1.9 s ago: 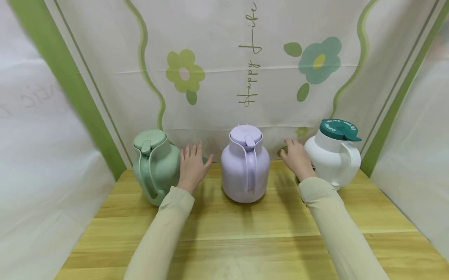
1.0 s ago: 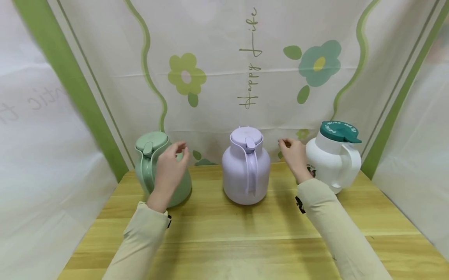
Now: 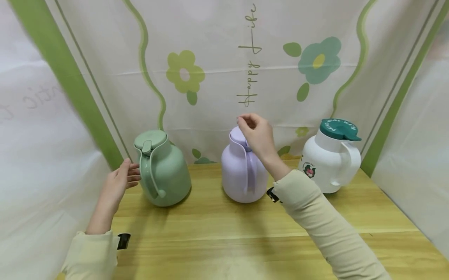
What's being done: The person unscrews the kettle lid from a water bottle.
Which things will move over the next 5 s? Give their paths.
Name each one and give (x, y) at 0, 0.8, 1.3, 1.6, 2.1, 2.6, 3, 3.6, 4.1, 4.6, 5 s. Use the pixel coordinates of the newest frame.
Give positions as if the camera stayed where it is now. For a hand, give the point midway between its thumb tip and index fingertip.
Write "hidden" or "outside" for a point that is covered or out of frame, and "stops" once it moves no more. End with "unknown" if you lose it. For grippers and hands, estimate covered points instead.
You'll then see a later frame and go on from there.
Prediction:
green kettle: (163, 171) (163, 171) (164, 171) (166, 171) (169, 173) (175, 176) stops
green kettle lid with white stopper: (150, 140) (150, 140) (150, 140) (152, 140) (156, 141) (164, 144) stops
left hand: (130, 162) (141, 162) (144, 164) (148, 164) (154, 165) (163, 167) (161, 167) (164, 170) stops
right hand: (238, 119) (192, 139) (186, 143) (178, 144) (172, 147) (167, 147) stops

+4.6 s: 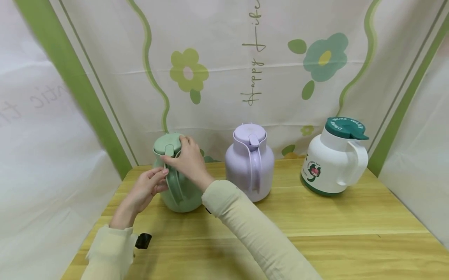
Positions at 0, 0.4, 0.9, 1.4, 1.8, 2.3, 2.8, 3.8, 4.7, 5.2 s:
right hand: (169, 146) (170, 146) (170, 147) (171, 146) (173, 145) (175, 144) (175, 144) (182, 138) (172, 143) (172, 144)

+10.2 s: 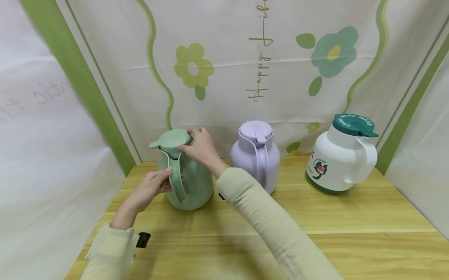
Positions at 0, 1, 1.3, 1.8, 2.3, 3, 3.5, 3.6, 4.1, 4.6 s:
green kettle lid with white stopper: (175, 140) (174, 140) (174, 140) (174, 140) (175, 140) (174, 140) (174, 139) (174, 138) (177, 128) (198, 129)
right hand: (180, 138) (176, 139) (179, 139) (172, 141) (176, 139) (174, 138) (173, 137) (173, 136) (179, 125) (202, 124)

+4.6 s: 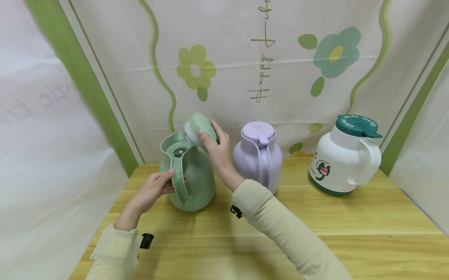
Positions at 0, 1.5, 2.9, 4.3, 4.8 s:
green kettle: (187, 175) (188, 175) (186, 176) (161, 173) (158, 173)
green kettle lid with white stopper: (200, 130) (212, 144) (223, 176) (196, 175) (191, 175)
left hand: (178, 176) (177, 174) (172, 170) (142, 169) unknown
right hand: (205, 125) (213, 146) (227, 177) (198, 176) (193, 174)

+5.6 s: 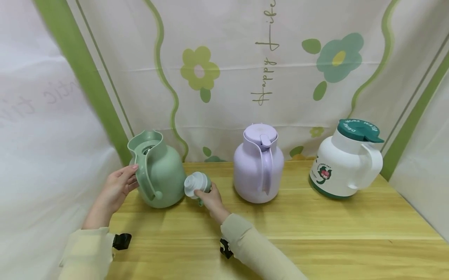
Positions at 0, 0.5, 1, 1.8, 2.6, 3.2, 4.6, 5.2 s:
left hand: (138, 169) (138, 169) (139, 168) (138, 167) (132, 154) (190, 164) (257, 164) (263, 162)
right hand: (201, 187) (201, 194) (204, 197) (205, 199) (201, 172) (233, 136) (264, 134) (265, 132)

